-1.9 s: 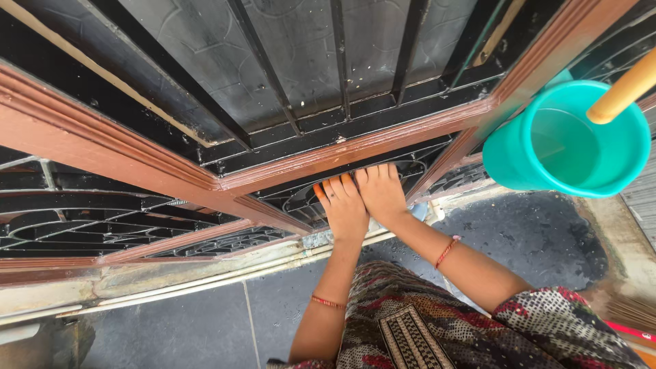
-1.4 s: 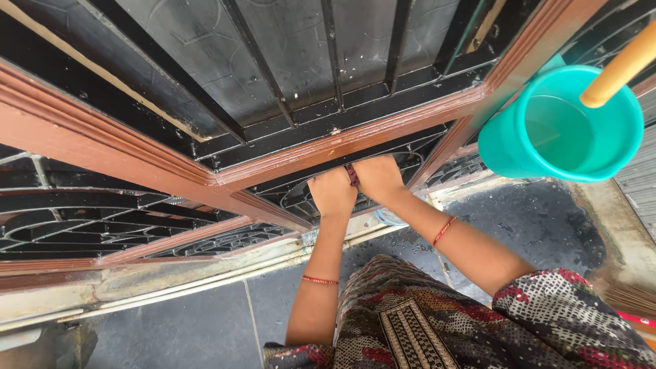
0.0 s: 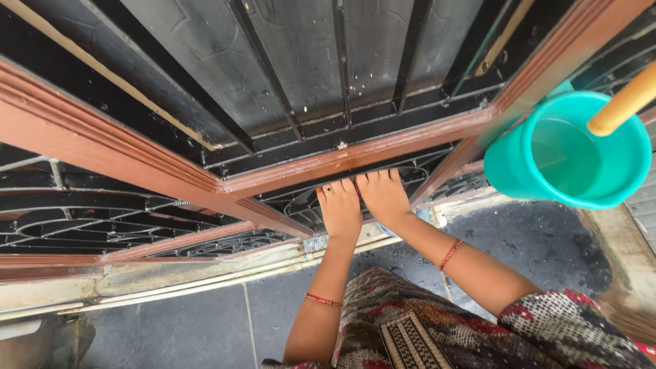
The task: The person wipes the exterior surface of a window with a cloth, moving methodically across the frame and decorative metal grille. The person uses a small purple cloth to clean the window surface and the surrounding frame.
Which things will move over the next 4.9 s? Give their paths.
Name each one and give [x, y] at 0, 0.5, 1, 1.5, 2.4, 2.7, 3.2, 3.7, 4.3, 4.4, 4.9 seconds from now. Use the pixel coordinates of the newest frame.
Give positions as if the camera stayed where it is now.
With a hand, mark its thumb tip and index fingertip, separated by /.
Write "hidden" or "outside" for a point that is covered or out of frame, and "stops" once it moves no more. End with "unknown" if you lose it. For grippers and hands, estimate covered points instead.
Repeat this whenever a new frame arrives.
small purple cloth: [356, 187] [360, 192] hidden hidden hidden hidden [355, 217] [348, 215] [353, 205] stops
left hand: [351, 192]/[342, 173] [359, 196]/[342, 171] [394, 200]/[395, 175] [402, 194]/[404, 170] [354, 200]/[352, 193] [354, 193]/[351, 185] [357, 231]/[342, 207] [342, 229]/[334, 207] [353, 225]/[350, 203] [358, 226]/[351, 203] [355, 219]/[346, 195]
right hand: [363, 186]/[362, 169] [362, 192]/[357, 171] [396, 197]/[401, 172] [394, 192]/[402, 169] [368, 196]/[366, 191] [365, 194]/[364, 190] [364, 217]/[365, 199] [362, 216]/[359, 204] [363, 215]/[360, 200] stops

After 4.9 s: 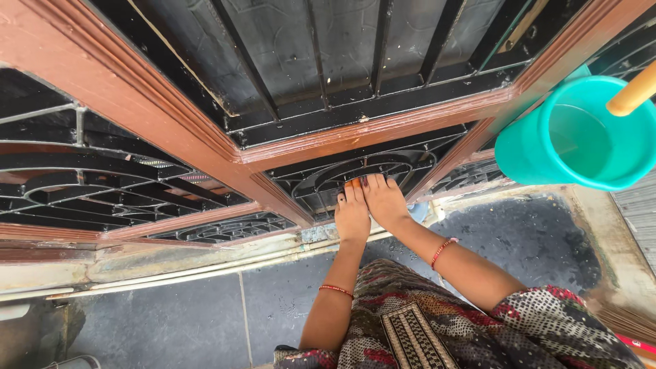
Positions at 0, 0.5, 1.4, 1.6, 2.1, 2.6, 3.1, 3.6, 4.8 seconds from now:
small purple cloth: [360, 186] [346, 190] [319, 197] [315, 199] [316, 203] [317, 203] [317, 197] [318, 195] [351, 206]
left hand: [361, 204]/[353, 180] [359, 193]/[354, 186] [315, 210]/[312, 202] [315, 209]/[309, 200] [338, 219]/[304, 201] [314, 208]/[307, 196] [317, 218]/[310, 186] [316, 203]/[314, 187] [343, 222]/[349, 207]
right hand: [371, 197]/[370, 186] [369, 189]/[368, 184] [334, 202]/[327, 191] [331, 204]/[329, 195] [332, 208]/[325, 193] [339, 209]/[330, 196] [332, 212]/[329, 191] [333, 205]/[328, 186] [371, 215]/[360, 201]

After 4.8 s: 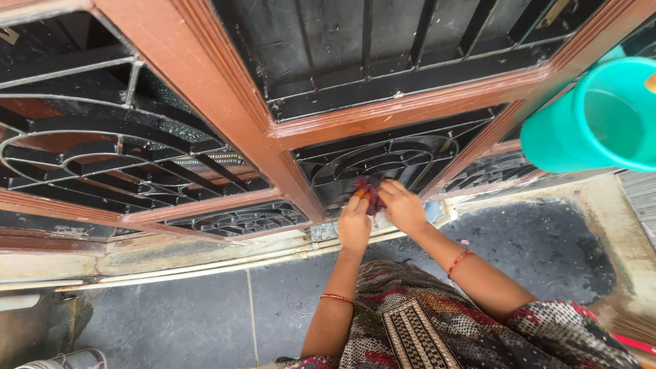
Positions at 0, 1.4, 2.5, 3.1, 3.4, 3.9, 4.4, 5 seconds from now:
small purple cloth: [370, 196] [412, 173] [429, 169] [427, 172] [426, 172] [416, 168] [391, 179] [309, 198]
left hand: [362, 212]/[368, 196] [405, 190]/[411, 173] [423, 177]/[424, 161] [423, 189]/[423, 173] [424, 188]/[429, 165] [419, 175]/[421, 164] [384, 194]/[388, 180] [309, 211]/[304, 203]
right hand: [390, 205]/[380, 191] [423, 182]/[417, 168] [441, 176]/[437, 156] [445, 185]/[436, 167] [449, 180]/[444, 161] [434, 179]/[426, 165] [409, 191]/[403, 175] [321, 211]/[313, 196]

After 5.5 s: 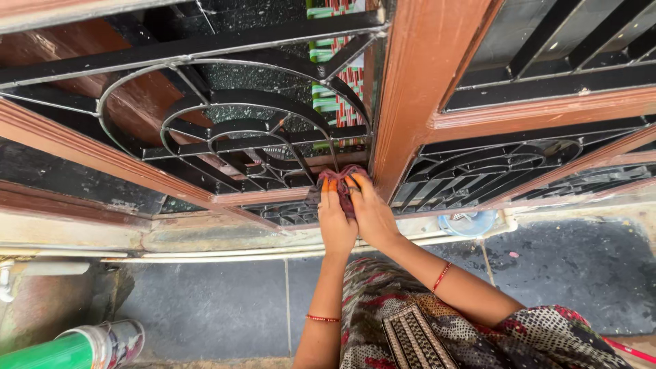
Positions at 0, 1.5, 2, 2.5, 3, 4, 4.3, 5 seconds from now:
small purple cloth: [342, 188] [341, 171] [343, 172] [341, 168] [342, 181] [303, 171] [305, 178] [302, 190]
left hand: [345, 204]/[334, 178] [341, 197]/[335, 182] [340, 203]/[335, 181] [338, 194]/[325, 158] [334, 186]/[335, 172] [295, 186]/[292, 163] [304, 195]/[301, 173] [293, 205]/[290, 191]
right hand: [355, 207]/[351, 183] [355, 189]/[353, 183] [354, 194]/[349, 183] [352, 179]/[355, 159] [342, 187]/[346, 174] [305, 182]/[309, 172] [311, 190]/[312, 172] [315, 206]/[307, 192]

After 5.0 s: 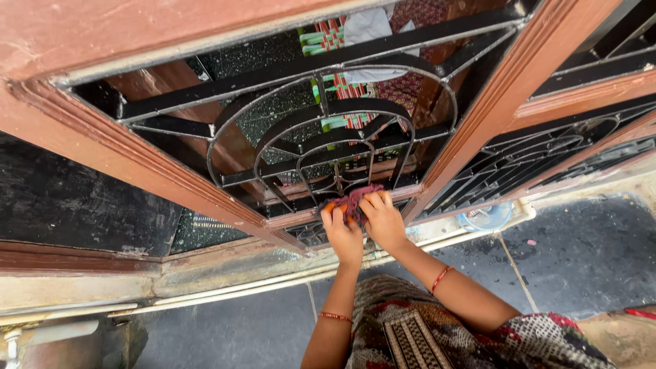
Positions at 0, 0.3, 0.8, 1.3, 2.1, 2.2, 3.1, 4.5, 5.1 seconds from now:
small purple cloth: [355, 204] [346, 205] [329, 191] [337, 212] [308, 192] [312, 193] [343, 208] [336, 186] [342, 208]
left hand: [348, 220]/[345, 206] [342, 220]/[335, 203] [322, 207]/[316, 193] [330, 229]/[324, 216] [313, 206]/[301, 188] [312, 211]/[304, 192] [334, 222]/[326, 208] [344, 206]/[325, 183] [323, 222]/[321, 212]
right hand: [369, 218]/[361, 205] [357, 218]/[354, 204] [340, 208]/[335, 193] [351, 228]/[342, 216] [316, 210]/[311, 195] [318, 215]/[309, 201] [354, 229]/[347, 220] [360, 199]/[348, 171] [371, 214]/[351, 197]

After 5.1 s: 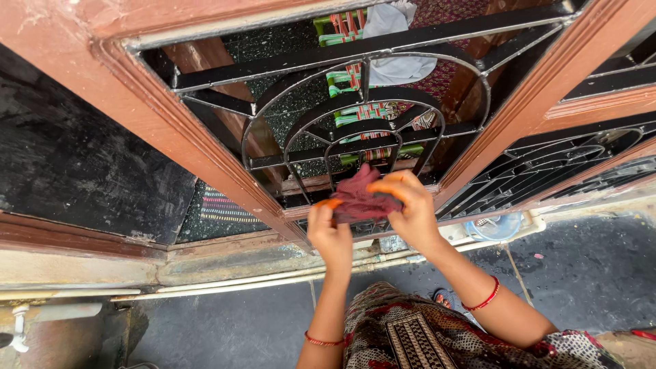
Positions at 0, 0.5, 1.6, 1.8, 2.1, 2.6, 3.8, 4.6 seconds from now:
small purple cloth: [362, 198] [338, 174] [296, 176] [302, 190] [307, 195] [292, 219] [292, 196] [305, 204]
left hand: [340, 211]/[339, 201] [335, 191]/[323, 167] [294, 182]/[285, 169] [305, 196]/[300, 189] [311, 206]/[304, 198] [291, 223]/[272, 226] [293, 219]/[285, 200] [301, 217]/[292, 200]
right hand: [390, 205]/[373, 186] [344, 212]/[341, 176] [309, 201]/[299, 177] [315, 207]/[310, 186] [321, 213]/[319, 199] [313, 229]/[300, 214] [299, 226]/[297, 204] [334, 228]/[318, 199]

